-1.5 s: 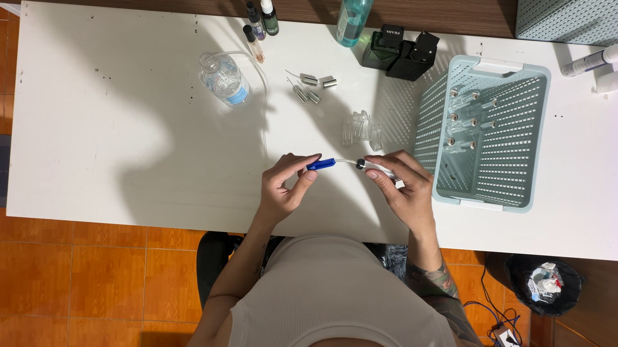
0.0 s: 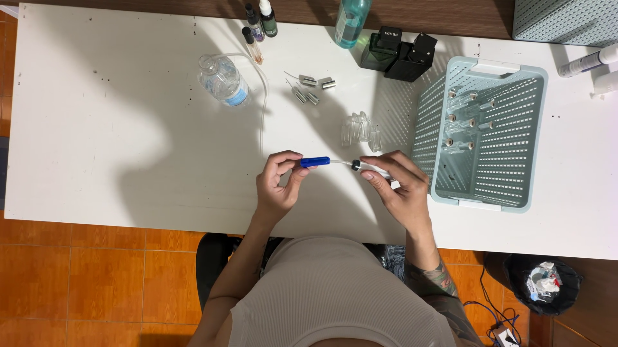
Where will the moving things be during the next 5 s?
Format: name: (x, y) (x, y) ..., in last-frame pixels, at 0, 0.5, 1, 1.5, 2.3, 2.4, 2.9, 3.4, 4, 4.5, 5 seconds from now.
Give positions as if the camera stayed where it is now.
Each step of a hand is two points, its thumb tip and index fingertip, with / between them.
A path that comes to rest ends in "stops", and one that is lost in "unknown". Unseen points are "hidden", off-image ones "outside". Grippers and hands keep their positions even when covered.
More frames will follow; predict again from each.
syringe with white plunger: (374, 172) (371, 168) (342, 170) (340, 173) (309, 175) (310, 174) (309, 177) (304, 175) (302, 178) stops
clear tubing with blue roller clamp: (315, 162) (318, 158) (292, 154) (280, 150) (251, 143) (253, 141) (252, 143) (248, 142) (242, 139) (243, 135) (238, 133)
left hand: (304, 168)/(300, 158) (309, 166)/(294, 154) (313, 174)/(323, 151) (294, 161)/(311, 139) (285, 172)/(306, 167) (282, 171)/(308, 161) (286, 174)/(308, 168) (282, 168)/(303, 163) (274, 167)/(295, 161) (273, 164)/(294, 158) (269, 163)/(290, 157)
right hand: (362, 170)/(360, 159) (361, 167)/(361, 157) (348, 173)/(341, 154) (339, 177)/(341, 156) (330, 193)/(328, 193) (329, 191)/(325, 192) (329, 195)/(327, 201) (328, 196)/(331, 208) (329, 201)/(333, 212) (332, 203)/(333, 213) (332, 205)/(333, 214)

